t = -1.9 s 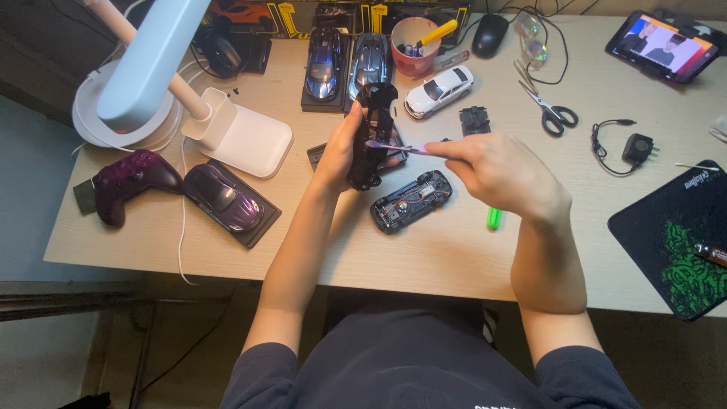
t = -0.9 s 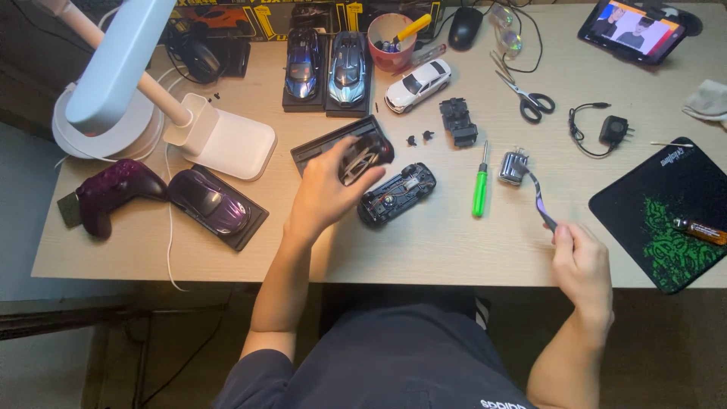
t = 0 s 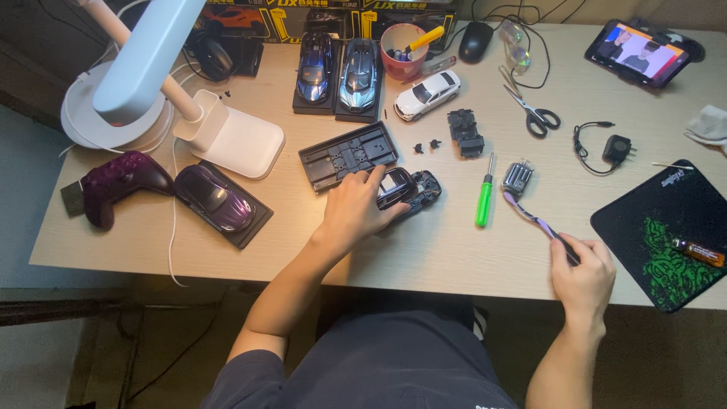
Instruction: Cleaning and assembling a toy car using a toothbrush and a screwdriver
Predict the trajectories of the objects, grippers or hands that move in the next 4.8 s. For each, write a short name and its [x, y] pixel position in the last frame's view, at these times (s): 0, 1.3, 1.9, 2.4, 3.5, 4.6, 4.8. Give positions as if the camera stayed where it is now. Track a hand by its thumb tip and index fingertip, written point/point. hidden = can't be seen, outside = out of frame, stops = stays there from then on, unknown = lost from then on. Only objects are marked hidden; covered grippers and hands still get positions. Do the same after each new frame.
purple and black toothbrush: [542, 226] [541, 194] stops
black toy car body shell: [390, 190] [385, 185] [382, 187] [386, 187] [409, 182] [419, 186] [419, 187]
small case of silver screwdriver bits: [517, 178] [517, 178] [526, 156] [601, 144] hidden hidden hidden
left hand: [407, 209]/[382, 173] [396, 205]/[374, 165] [397, 204]/[371, 169] [399, 207]/[375, 169] [422, 203]/[402, 165] [431, 209]/[415, 170] [429, 211]/[414, 171]

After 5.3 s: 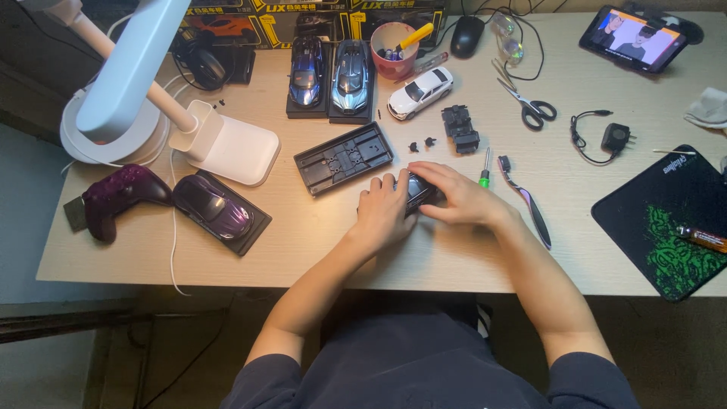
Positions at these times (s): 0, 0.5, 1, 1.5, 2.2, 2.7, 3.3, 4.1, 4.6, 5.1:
black toy car body shell: [411, 191] [405, 196] [413, 123] [429, 96] [416, 112] [408, 110] [385, 82] [305, 136] [327, 136] [352, 150]
black toy car chassis with wheels: hidden [408, 208] [417, 145] [425, 122] [411, 135] [401, 134] [382, 83] [302, 127] [324, 133] [351, 147]
left hand: [413, 219]/[405, 173] [389, 233]/[382, 181] [391, 163]/[395, 104] [385, 101]/[393, 76] [367, 119]/[373, 93] [356, 109]/[365, 101] [365, 105]/[356, 43] [286, 128]/[298, 104] [310, 137]/[334, 106] [335, 145]/[368, 125]
right hand: [422, 210]/[410, 170] [425, 212]/[411, 174] [436, 163]/[445, 92] [450, 103]/[469, 59] [446, 114]/[466, 76] [434, 119]/[458, 83] [420, 91]/[418, 95] [403, 129]/[401, 125] [379, 145]/[378, 144] [381, 157]/[379, 146]

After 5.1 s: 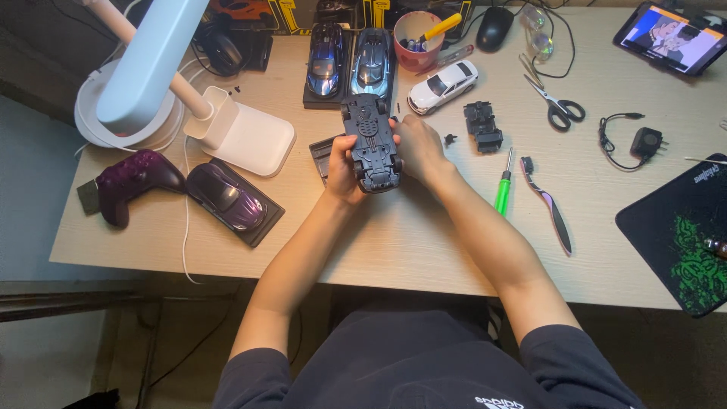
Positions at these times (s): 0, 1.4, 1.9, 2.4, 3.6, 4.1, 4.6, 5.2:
black toy car body shell: [371, 144] [394, 169] [336, 135] [342, 137] [347, 133] stops
black toy car chassis with wheels: [371, 142] [394, 168] [336, 133] [342, 135] stops
left hand: [354, 138]/[388, 119] [385, 160]/[412, 149] [315, 128]/[355, 108] [322, 128]/[360, 112] [333, 123]/[359, 105] stops
right hand: [399, 152]/[397, 141] [400, 115]/[399, 111] [404, 128]/[403, 128] [394, 144]/[396, 141] [373, 152]/[378, 152] [370, 160]/[377, 159] [380, 159]/[377, 154] [372, 169]/[366, 165]

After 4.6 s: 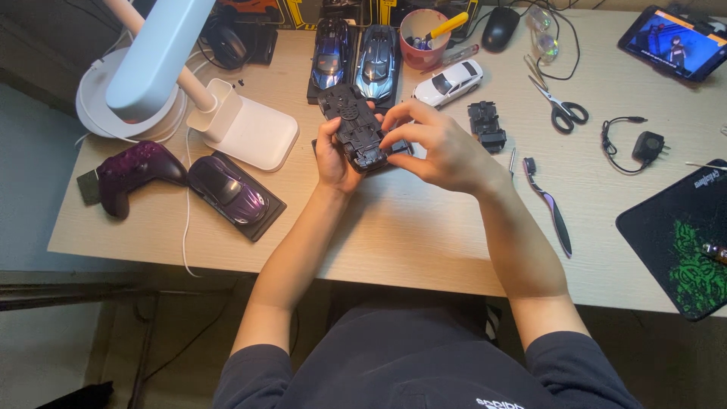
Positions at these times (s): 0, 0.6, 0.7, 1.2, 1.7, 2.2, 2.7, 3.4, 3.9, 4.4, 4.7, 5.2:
black toy car body shell: [352, 128] [350, 127] [351, 128] [351, 129] [351, 129] [351, 129] [351, 130] [343, 132] [355, 134] [359, 135] [378, 146] [421, 194]
black toy car chassis with wheels: [352, 127] [350, 126] [351, 126] [351, 128] [351, 128] [351, 128] [351, 129] [343, 130] [355, 133] [359, 134] [378, 145] [421, 193]
green-handled screwdriver: [512, 164] [512, 164] [512, 164] [512, 164] [512, 164] [512, 164] [512, 164] [512, 164] [512, 164] [517, 197] [562, 148] [505, 104]
left hand: [342, 119]/[368, 101] [337, 120]/[364, 101] [337, 120]/[363, 102] [338, 121]/[366, 103] [338, 120]/[366, 103] [337, 119]/[365, 102] [338, 121]/[367, 104] [325, 116]/[361, 99] [338, 121]/[366, 106] [344, 122]/[372, 110] [364, 134]/[394, 122] [414, 181]/[443, 179]
right hand: [387, 155]/[384, 150] [379, 165]/[373, 161] [378, 164]/[374, 162] [376, 161]/[374, 160] [377, 160]/[373, 161] [375, 161]/[371, 161] [377, 162]/[372, 163] [466, 125]/[463, 114] [507, 163]/[531, 185] [511, 202]/[521, 224] [555, 145]/[571, 141] [482, 94]/[491, 96]

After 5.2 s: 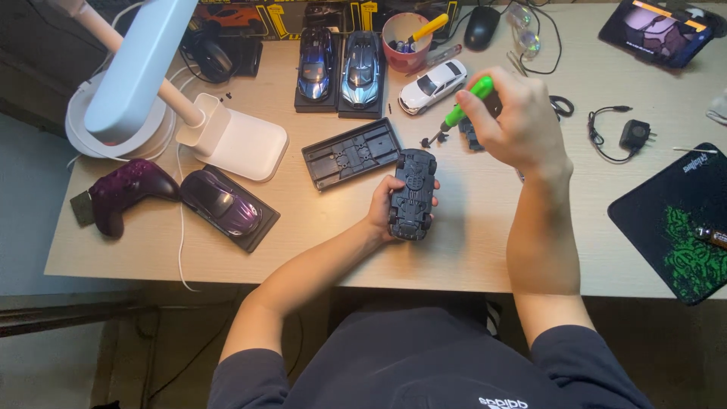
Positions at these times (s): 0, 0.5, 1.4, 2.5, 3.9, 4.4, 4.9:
green-handled screwdriver: [462, 108] [435, 113] [447, 117] [462, 116] [444, 121] [444, 124] [453, 128]
right hand: [462, 93]/[472, 96] [441, 105]/[451, 105] [454, 94]/[465, 97] [460, 96]/[476, 98] [443, 94]/[476, 108] [456, 99]/[465, 102] [448, 96]/[480, 107]

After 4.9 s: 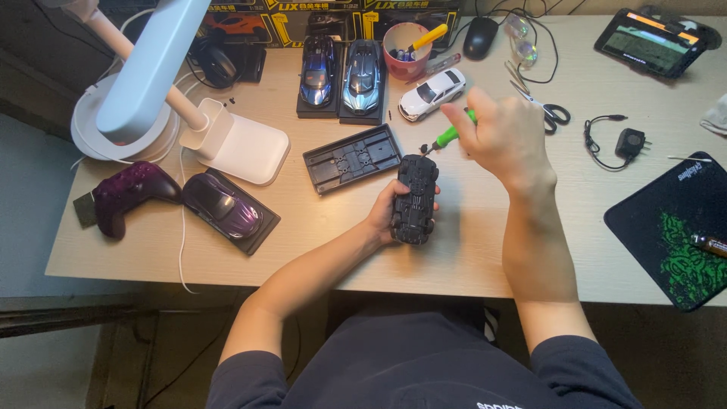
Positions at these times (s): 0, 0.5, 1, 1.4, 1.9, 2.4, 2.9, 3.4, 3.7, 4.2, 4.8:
right hand: [448, 104]/[478, 116] [457, 104]/[470, 108] [443, 107]/[481, 114] [453, 106]/[473, 107] [450, 111]/[468, 111] [447, 114]/[470, 113] [445, 108]/[483, 111] [445, 105]/[469, 105] [437, 116]/[456, 107] [449, 112]/[468, 110] [447, 124]/[460, 118]

